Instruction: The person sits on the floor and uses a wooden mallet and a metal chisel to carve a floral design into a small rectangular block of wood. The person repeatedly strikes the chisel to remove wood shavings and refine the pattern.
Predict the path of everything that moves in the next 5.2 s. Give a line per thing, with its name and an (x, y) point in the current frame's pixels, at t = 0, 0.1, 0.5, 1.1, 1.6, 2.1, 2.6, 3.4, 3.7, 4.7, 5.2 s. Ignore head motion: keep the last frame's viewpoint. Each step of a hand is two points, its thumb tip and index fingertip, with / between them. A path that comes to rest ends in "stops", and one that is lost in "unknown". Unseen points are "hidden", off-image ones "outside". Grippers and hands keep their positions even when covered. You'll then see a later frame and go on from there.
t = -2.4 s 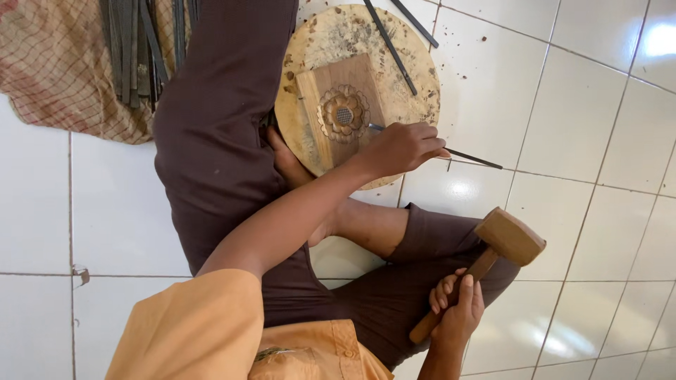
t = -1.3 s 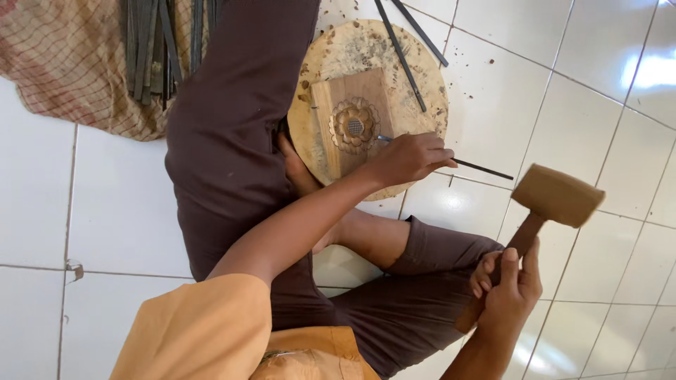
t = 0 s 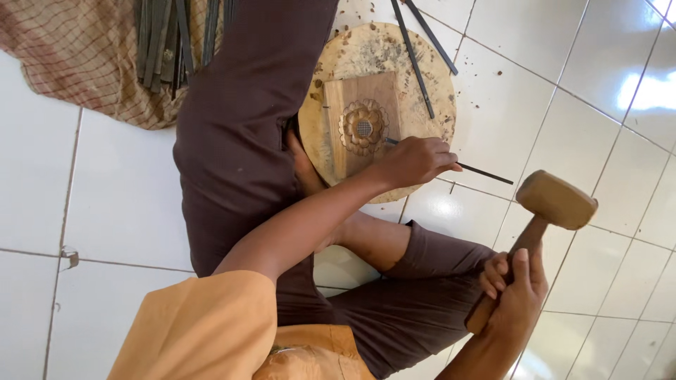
wooden mallet: (533, 230) (521, 230) (520, 230) (516, 226) (509, 237) (501, 245) (509, 243) (520, 263) (502, 258) (505, 266) (506, 272)
thin metal chisel: (449, 161) (448, 162) (449, 161) (451, 158) (441, 172) (445, 168) (444, 169) (440, 173) (444, 173) (436, 176) (434, 179)
left hand: (456, 171)/(447, 167) (457, 170)/(448, 166) (457, 169)/(446, 165) (456, 165)/(446, 164) (456, 184)/(447, 178) (459, 178)/(441, 173) (457, 177)/(434, 176) (453, 185)/(430, 178) (455, 184)/(433, 179) (445, 187)/(428, 182) (445, 193)/(431, 186)
right hand: (511, 249)/(514, 230) (510, 249)/(514, 230) (511, 250)/(516, 229) (509, 244)/(515, 221) (496, 254)/(499, 234) (488, 261)/(490, 245) (497, 264)/(505, 242) (503, 275)/(507, 265) (489, 274)/(489, 274) (485, 283)/(490, 271) (489, 289)/(492, 281)

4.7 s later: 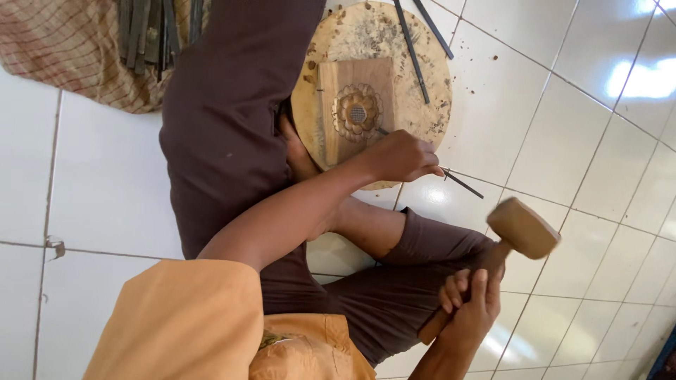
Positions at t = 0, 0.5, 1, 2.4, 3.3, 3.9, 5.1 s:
left hand: (440, 174)/(423, 169) (440, 180)/(425, 173) (450, 174)/(424, 172) (444, 168)/(420, 165) (453, 168)/(429, 164) (449, 169)/(428, 163) (456, 164)/(424, 166)
right hand: (479, 269)/(484, 257) (483, 275)/(485, 267) (479, 271)/(487, 252) (484, 264)/(487, 243) (484, 265)/(496, 240) (485, 266)/(497, 237) (485, 265)/(505, 236)

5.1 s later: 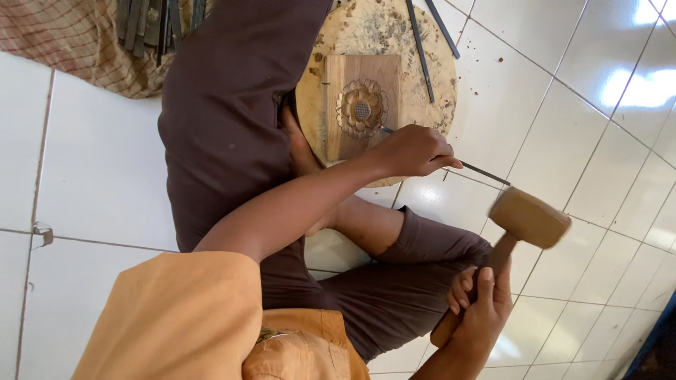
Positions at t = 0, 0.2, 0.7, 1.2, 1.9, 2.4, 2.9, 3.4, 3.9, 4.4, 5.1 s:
wooden mallet: (505, 246) (507, 243) (516, 243) (502, 242) (496, 242) (504, 247) (513, 256) (506, 257) (502, 262) (472, 267) (483, 275)
thin metal chisel: (445, 156) (444, 155) (441, 156) (442, 155) (433, 159) (441, 161) (438, 161) (438, 164) (432, 168) (424, 171) (434, 173)
left hand: (460, 165)/(427, 166) (458, 164)/(429, 163) (454, 168)/(430, 166) (455, 165)/(433, 164) (444, 170)/(419, 166) (454, 174)/(424, 170) (452, 173)/(418, 168) (452, 173)/(422, 171) (447, 180)/(418, 177) (437, 185)/(408, 178) (448, 186)/(421, 183)
right hand: (485, 267)/(506, 239) (487, 266)/(502, 241) (499, 263)/(507, 239) (488, 262)/(493, 240) (480, 266)/(497, 238) (486, 267)/(493, 244) (496, 275)/(493, 272) (488, 277)/(491, 262) (481, 281)/(501, 254) (452, 291)/(472, 267) (465, 296)/(473, 278)

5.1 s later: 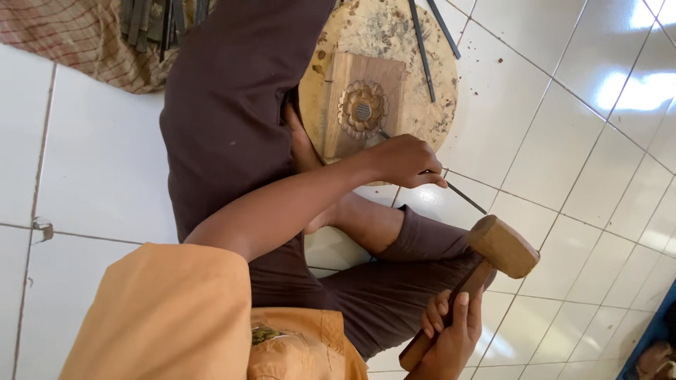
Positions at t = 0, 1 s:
right hand: (462, 294)/(469, 277) (464, 286)/(471, 263)

